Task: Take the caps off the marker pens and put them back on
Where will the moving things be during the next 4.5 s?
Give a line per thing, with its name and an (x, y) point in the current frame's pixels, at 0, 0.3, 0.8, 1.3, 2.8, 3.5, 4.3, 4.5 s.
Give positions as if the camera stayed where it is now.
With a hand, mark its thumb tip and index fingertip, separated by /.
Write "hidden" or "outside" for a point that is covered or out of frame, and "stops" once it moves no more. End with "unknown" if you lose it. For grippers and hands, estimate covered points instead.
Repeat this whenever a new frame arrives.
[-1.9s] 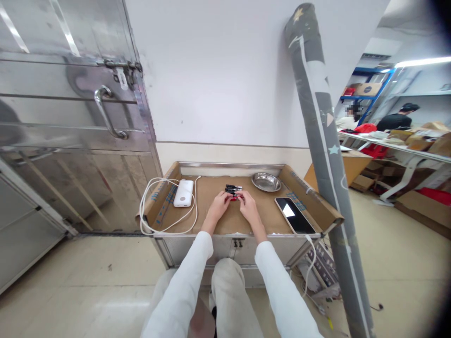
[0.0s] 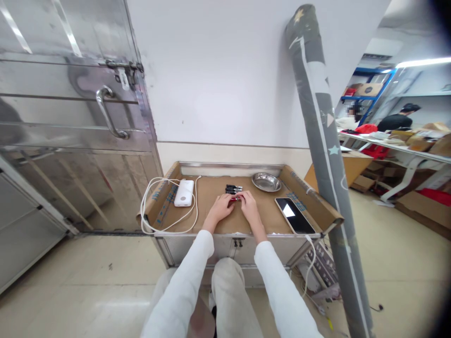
red marker pen: (237, 198) (237, 199) (236, 198) (234, 195) (213, 192) stops

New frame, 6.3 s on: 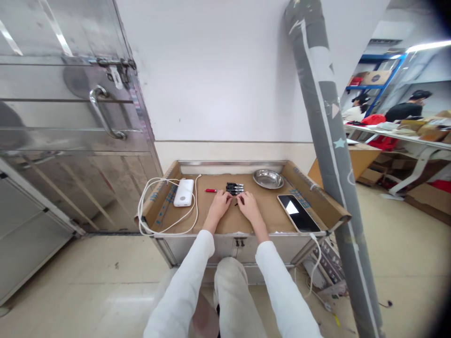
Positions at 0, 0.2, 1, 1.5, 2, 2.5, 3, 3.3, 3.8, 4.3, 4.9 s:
black marker pen: (235, 193) (235, 194) (234, 195) (236, 194) (235, 195) (230, 193) (217, 193) (216, 193) (212, 193) stops
left hand: (230, 199)/(232, 199) (230, 198)/(231, 199) (231, 198)/(234, 198) (232, 200)/(237, 194) (232, 199)/(233, 198) (230, 196)/(231, 195) (215, 195)/(217, 193) (216, 196)/(218, 194) (227, 197)/(229, 194) (230, 194)/(230, 192) (232, 195)/(231, 196)
right hand: (240, 199)/(237, 199) (242, 204)/(236, 201) (238, 199)/(235, 199) (240, 196)/(239, 195) (241, 195)/(239, 195) (238, 199)/(232, 187) (243, 197)/(238, 192) (242, 196)/(238, 193) stops

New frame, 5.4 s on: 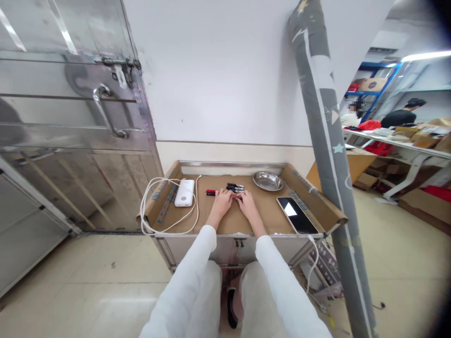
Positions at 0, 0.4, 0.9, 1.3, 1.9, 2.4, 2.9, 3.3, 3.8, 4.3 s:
black marker pen: (235, 193) (236, 193) (233, 196) (231, 197) (218, 196) (216, 197) stops
left hand: (231, 196)/(235, 196) (236, 199)/(238, 194) (228, 198)/(228, 197) (228, 199)/(228, 198) (221, 199)/(221, 197) (216, 198)/(217, 196) (221, 198)/(222, 195) (233, 193)/(232, 191) (232, 195)/(235, 193) (232, 196)/(234, 195)
right hand: (238, 197)/(236, 197) (241, 194)/(239, 194) (242, 194)/(241, 193) (241, 196)/(238, 193) (238, 202)/(235, 193) (240, 199)/(237, 197) (241, 195)/(237, 188) (243, 195)/(239, 191) (241, 195)/(239, 194) (242, 198)/(239, 197)

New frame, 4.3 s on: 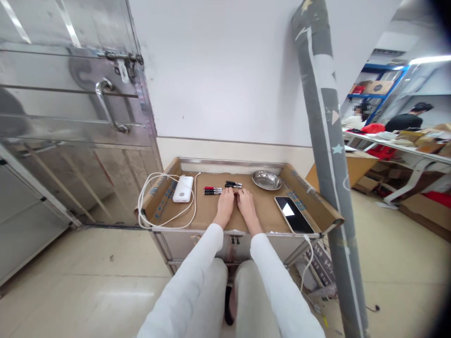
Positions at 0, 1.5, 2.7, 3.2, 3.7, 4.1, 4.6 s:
black marker pen: (235, 190) (238, 192) (236, 192) (235, 192) (235, 191) (236, 192) (224, 190)
right hand: (240, 196)/(237, 195) (240, 195)/(236, 195) (247, 194)/(241, 191) (244, 194)/(238, 191) (245, 193)/(239, 189) (239, 195)/(238, 182) (237, 195)/(236, 181)

